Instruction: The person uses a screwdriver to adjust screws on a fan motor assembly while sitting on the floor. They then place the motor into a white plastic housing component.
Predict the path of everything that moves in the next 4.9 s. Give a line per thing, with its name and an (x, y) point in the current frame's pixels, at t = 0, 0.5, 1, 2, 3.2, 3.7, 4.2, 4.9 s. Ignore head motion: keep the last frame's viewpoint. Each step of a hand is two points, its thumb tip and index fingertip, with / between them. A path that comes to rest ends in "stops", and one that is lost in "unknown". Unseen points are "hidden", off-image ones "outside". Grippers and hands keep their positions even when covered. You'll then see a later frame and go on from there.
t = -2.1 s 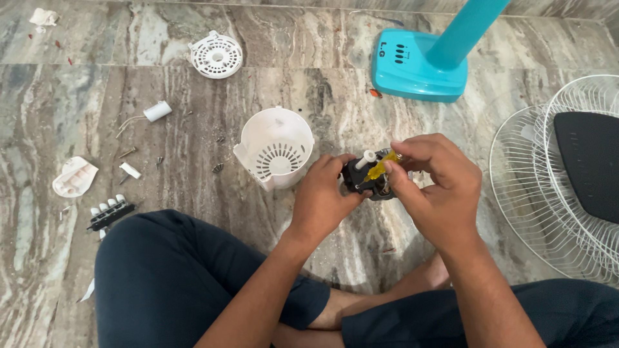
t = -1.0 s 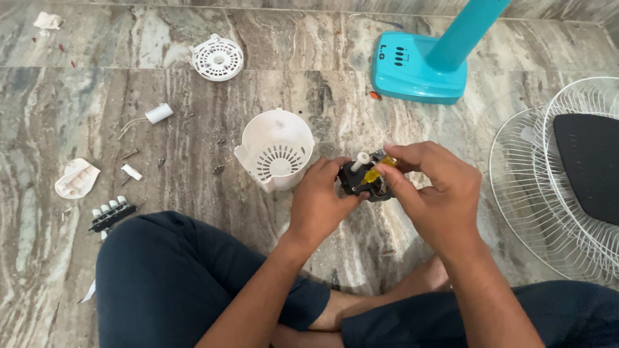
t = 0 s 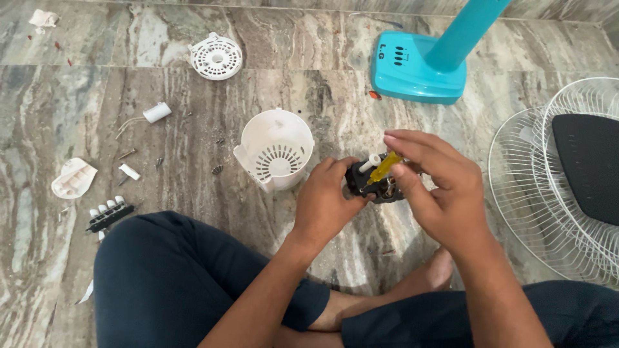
yellow-handled screwdriver: (380, 171) (382, 172) (381, 172) (383, 170) (383, 169) (385, 168) (385, 168) (417, 215)
right hand: (397, 172)/(394, 146) (386, 170)/(387, 140) (389, 169)/(387, 135) (389, 171)/(393, 143) (394, 164)/(395, 136) (397, 165)/(401, 136) (393, 170)/(390, 138) (422, 197)/(430, 192)

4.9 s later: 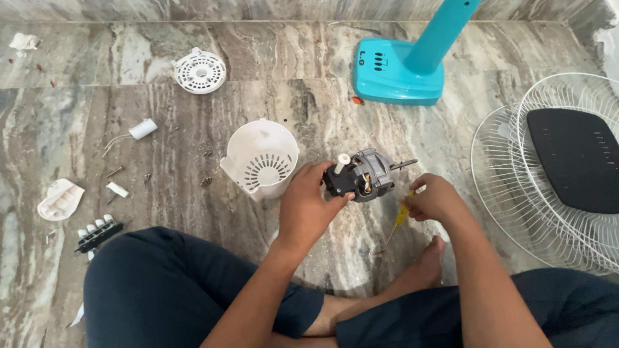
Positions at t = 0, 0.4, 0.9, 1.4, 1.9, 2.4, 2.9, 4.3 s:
fan motor assembly: (362, 176) (363, 176) (367, 178) (380, 177) (399, 157) (405, 164) (395, 153) (371, 164)
white plastic motor housing: (261, 159) (261, 159) (261, 159) (261, 159) (261, 159) (277, 158) (284, 172) (339, 193)
left hand: (351, 197)/(332, 165) (352, 197)/(331, 165) (356, 201)/(337, 166) (366, 201)/(351, 160) (343, 174)/(320, 117) (259, 158)/(245, 137) (279, 174)/(266, 183) (320, 178)/(314, 163)
right hand: (405, 199)/(412, 194) (402, 191)/(399, 171) (401, 158)/(390, 170) (410, 161)/(396, 160) (428, 150)/(412, 144) (432, 149)/(416, 145) (432, 145)/(414, 139) (393, 142)/(403, 142)

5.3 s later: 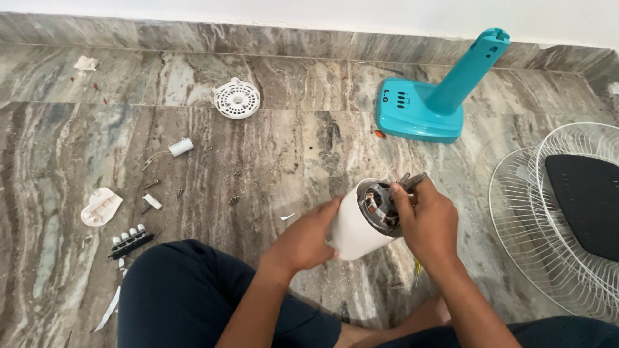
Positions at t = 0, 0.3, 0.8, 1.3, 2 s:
fan motor assembly: (382, 206) (387, 204) (406, 200) (403, 199) (395, 197)
white plastic motor housing: (364, 221) (365, 220) (371, 210) (368, 207) (367, 206)
left hand: (338, 252)/(341, 193) (341, 252)/(344, 191) (347, 239)/(349, 188) (342, 235)/(348, 184) (345, 233)/(345, 185)
right hand: (394, 187)/(404, 191) (401, 186)/(405, 190) (427, 179)/(423, 186) (422, 184)/(419, 190) (412, 182)/(409, 188)

